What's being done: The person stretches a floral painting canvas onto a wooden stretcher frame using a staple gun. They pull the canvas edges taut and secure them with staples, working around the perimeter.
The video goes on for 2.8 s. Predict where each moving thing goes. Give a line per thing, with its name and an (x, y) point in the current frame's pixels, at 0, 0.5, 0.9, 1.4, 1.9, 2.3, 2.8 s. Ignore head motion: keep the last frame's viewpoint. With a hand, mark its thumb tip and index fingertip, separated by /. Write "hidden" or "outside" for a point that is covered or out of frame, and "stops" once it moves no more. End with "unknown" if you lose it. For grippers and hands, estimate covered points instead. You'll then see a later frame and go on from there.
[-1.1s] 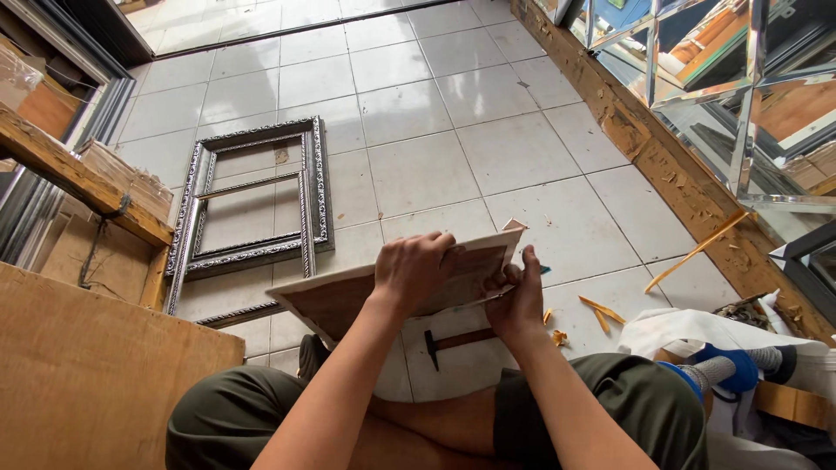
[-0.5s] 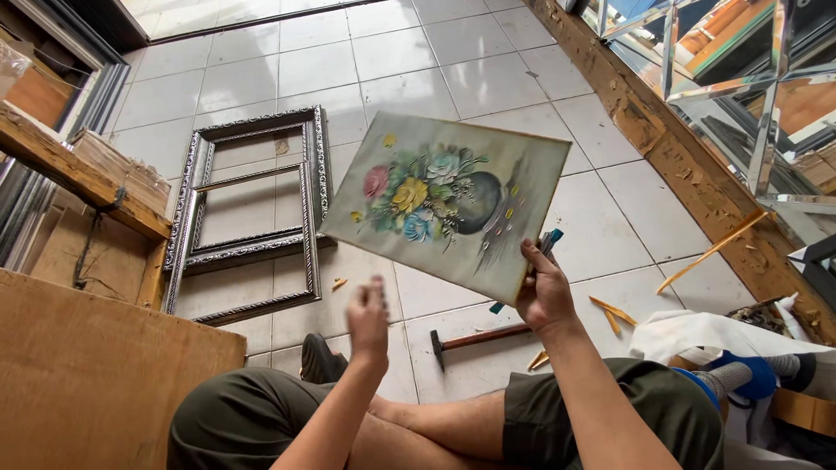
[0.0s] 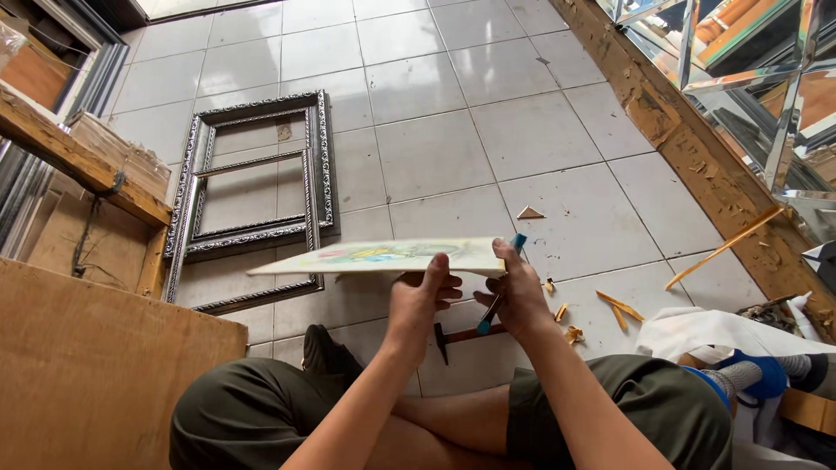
floral painting canvas: (392, 256) (403, 245) (395, 234) (408, 215) (400, 217) (399, 211) (400, 210)
blue utility knife: (504, 277) (538, 251) (547, 236) (540, 220) (550, 227) (522, 202) (518, 198)
left hand: (446, 254)/(452, 275) (469, 222)/(464, 247) (511, 225)/(497, 224) (527, 176)/(488, 210) (503, 200)/(493, 204) (497, 199)/(497, 192) (495, 201)/(496, 191)
right hand: (496, 239)/(490, 253) (504, 233)/(503, 247) (522, 227)/(519, 246) (517, 206)/(520, 229) (531, 197)/(536, 222) (523, 202)/(508, 230) (520, 196)/(513, 231)

